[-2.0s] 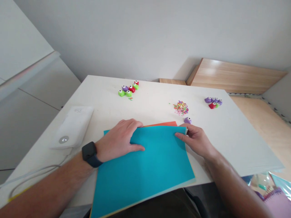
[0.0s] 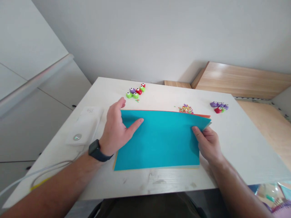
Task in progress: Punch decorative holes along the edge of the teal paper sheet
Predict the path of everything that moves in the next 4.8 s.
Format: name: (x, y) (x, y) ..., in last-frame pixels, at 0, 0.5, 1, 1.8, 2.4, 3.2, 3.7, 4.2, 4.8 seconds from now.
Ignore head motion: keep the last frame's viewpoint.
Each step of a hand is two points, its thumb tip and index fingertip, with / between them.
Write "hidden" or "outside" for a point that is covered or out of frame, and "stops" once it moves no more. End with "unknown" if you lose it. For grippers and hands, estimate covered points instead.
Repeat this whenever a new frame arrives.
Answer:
stack of colored paper with teal top sheet: (160, 138) (166, 122) (167, 119) (168, 118) (167, 128) (155, 147) (152, 147) (151, 148) (150, 149)
small purple craft punch: (193, 124) (193, 124) (193, 124) (193, 124) (193, 124) (193, 124) (193, 124) (191, 122) (195, 116)
left hand: (141, 120)/(128, 99) (124, 113)/(122, 111) (130, 115)/(131, 106) (130, 118)/(132, 112) (125, 116)/(125, 124) (151, 129)/(152, 119) (156, 131)/(156, 120) (155, 132)/(156, 121) (155, 132)/(155, 122)
right hand: (193, 129)/(190, 127) (215, 133)/(214, 127) (212, 131)/(209, 128) (211, 131)/(208, 132) (209, 129)/(206, 133) (181, 131)/(185, 137) (193, 122)/(196, 120) (189, 125)/(190, 123) (193, 118)/(194, 115)

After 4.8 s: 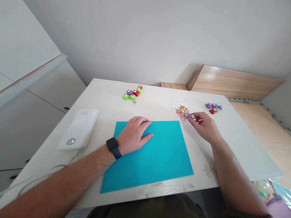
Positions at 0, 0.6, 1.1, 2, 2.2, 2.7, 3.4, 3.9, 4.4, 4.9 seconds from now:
small purple craft punch: (191, 117) (189, 103) (180, 98) (174, 106) (180, 103) (176, 107) (141, 105) (140, 106) (133, 113) (133, 113)
small bunch of green paper cutouts: (135, 102) (135, 102) (135, 102) (135, 102) (135, 102) (135, 102) (135, 102) (135, 102) (134, 103) (142, 104)
right hand: (190, 119)/(190, 116) (188, 105)/(188, 102) (179, 99)/(180, 97) (174, 108)/(173, 107) (179, 105)/(179, 104) (175, 108)/(175, 106) (140, 107)/(139, 104) (138, 107)/(138, 105) (139, 105)/(133, 104) (149, 109)/(141, 106)

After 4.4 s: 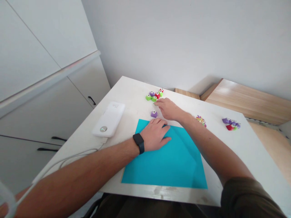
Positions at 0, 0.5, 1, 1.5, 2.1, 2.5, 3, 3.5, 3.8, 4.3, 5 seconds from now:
small bunch of green paper cutouts: (155, 104) (161, 107) hidden hidden hidden hidden hidden hidden hidden hidden hidden
right hand: (160, 107)/(154, 105) (168, 112)/(161, 108) (197, 122)/(190, 119) (191, 122)/(182, 116) (202, 123)/(196, 121) (200, 128)/(203, 121) (202, 121)/(200, 120) (203, 119)/(203, 116) (206, 118)/(203, 118) (202, 119)/(204, 116) (203, 120)/(202, 117)

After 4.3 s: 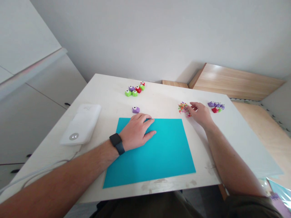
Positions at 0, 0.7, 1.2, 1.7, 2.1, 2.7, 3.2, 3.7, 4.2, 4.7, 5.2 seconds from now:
right hand: (187, 107)/(189, 104) (188, 108)/(187, 105) (191, 108)/(190, 107) (189, 110)/(188, 111) (190, 107)/(188, 107) (192, 109)/(191, 106) (191, 115)/(192, 114) (190, 111)/(189, 111) (193, 108)/(190, 106) (198, 118)/(197, 116) (191, 112)/(192, 111)

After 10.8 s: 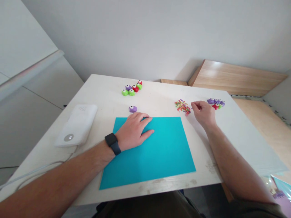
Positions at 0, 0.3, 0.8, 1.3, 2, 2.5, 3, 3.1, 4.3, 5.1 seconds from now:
stack of colored paper with teal top sheet: (148, 147) (148, 147) (148, 147) (149, 148) (151, 163) (171, 139) (164, 121) (164, 119) (163, 151) (160, 150)
left hand: (153, 131)/(153, 120) (153, 131)/(153, 120) (153, 132)/(153, 121) (153, 131)/(153, 119) (155, 140)/(151, 128) (131, 117)/(123, 98) (118, 123)/(121, 117) (119, 123)/(122, 115) (133, 140)/(124, 142) (131, 139)/(125, 132)
right hand: (193, 104)/(192, 106) (189, 105)/(189, 107) (170, 121)/(170, 115) (171, 130)/(171, 120) (179, 136)/(180, 133) (213, 119)/(215, 116) (208, 128)/(206, 117) (207, 126)/(205, 118) (190, 132)/(189, 131) (183, 133)/(192, 117)

